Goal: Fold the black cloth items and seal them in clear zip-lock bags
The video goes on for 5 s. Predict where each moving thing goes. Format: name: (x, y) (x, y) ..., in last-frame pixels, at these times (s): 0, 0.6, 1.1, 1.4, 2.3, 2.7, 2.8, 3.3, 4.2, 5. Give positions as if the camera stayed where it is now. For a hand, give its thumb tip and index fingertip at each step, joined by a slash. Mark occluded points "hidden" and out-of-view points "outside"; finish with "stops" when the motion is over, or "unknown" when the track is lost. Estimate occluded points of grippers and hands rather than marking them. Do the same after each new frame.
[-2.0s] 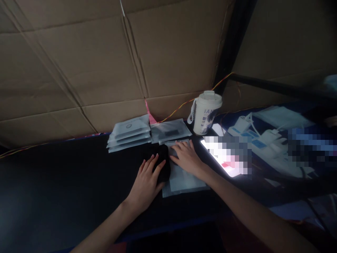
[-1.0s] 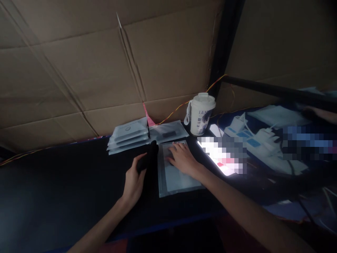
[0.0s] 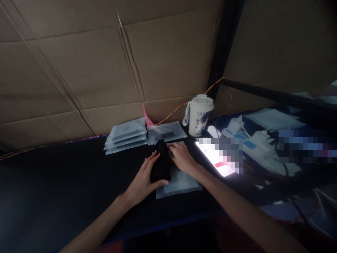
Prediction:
black cloth garment: (161, 162) (143, 163) (141, 167) (142, 165) (141, 169) (143, 169) (140, 167) (133, 191) (141, 187) (141, 188)
left hand: (166, 180)/(160, 154) (125, 173)/(125, 170) (131, 180)/(130, 171) (158, 166)/(158, 164) (97, 165)/(99, 161) (113, 154)/(111, 156) (105, 153)/(103, 153) (91, 205)/(100, 187) (136, 177)/(136, 170) (133, 192)/(135, 166)
right hand: (170, 153)/(166, 151) (168, 146)/(166, 145) (162, 157)/(159, 153) (166, 156)/(161, 153) (169, 152)/(168, 148) (170, 146)/(171, 145) (170, 143)/(172, 141) (175, 196)/(171, 181) (160, 163)/(163, 149) (157, 199)/(157, 171)

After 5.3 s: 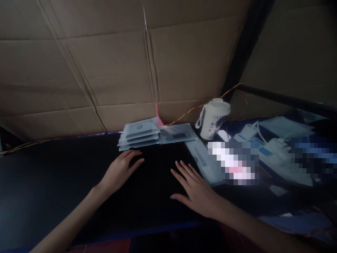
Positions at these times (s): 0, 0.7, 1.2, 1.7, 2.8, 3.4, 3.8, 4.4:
left hand: (143, 160)/(142, 154) (144, 151)/(141, 148) (141, 153)/(139, 138) (159, 165)/(159, 151) (173, 188)/(173, 169) (172, 189)/(174, 172) unknown

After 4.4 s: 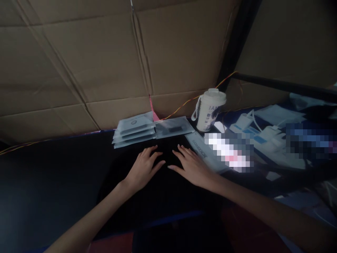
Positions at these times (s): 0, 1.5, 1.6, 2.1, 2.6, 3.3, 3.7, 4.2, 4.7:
left hand: (164, 163)/(163, 154) (163, 164)/(158, 147) stops
right hand: (170, 166)/(173, 150) (172, 145)/(172, 139) (171, 145)/(172, 139) (170, 146)/(171, 141) stops

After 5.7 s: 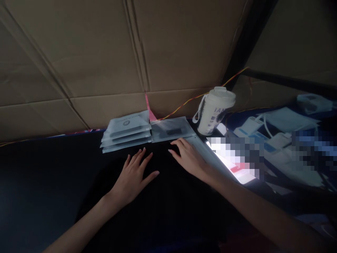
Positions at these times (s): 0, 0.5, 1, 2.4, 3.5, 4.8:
black cloth garment: (154, 195) (154, 195) (154, 195) (154, 195) (153, 196) (148, 210)
right hand: (173, 150)/(170, 145) (180, 149)/(170, 146) (179, 149)/(170, 150) (177, 148)/(169, 145) (172, 150)/(169, 145) (229, 232)/(211, 215)

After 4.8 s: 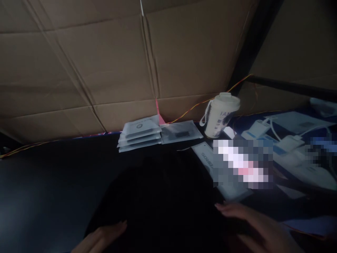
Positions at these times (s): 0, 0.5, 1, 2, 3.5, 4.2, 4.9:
black cloth garment: (161, 202) (154, 180) (149, 177) (160, 169) (162, 168) (156, 168) (155, 170)
right hand: (236, 225)/(219, 209) (193, 151)/(193, 152) (193, 151)/(195, 153) (187, 152)/(185, 145) (180, 166)/(178, 149) stops

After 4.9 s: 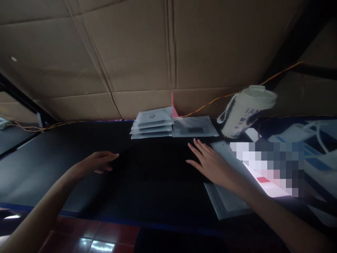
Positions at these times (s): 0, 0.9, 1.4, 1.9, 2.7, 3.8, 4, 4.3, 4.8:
black cloth garment: (162, 160) (162, 161) (163, 161) (164, 160) (188, 162) (191, 161) (191, 161) stops
left hand: (120, 155)/(117, 159) (119, 156)/(117, 154) (120, 157)/(117, 153) (122, 139)/(120, 134) (184, 168)/(188, 156) stops
right hand: (189, 161)/(189, 144) (189, 161)/(189, 144) (160, 159)/(161, 148) (162, 157)/(163, 147) (192, 156)/(194, 158) (198, 161)/(204, 161) (203, 157)/(210, 162) (207, 155)/(224, 163) (207, 153)/(210, 156)

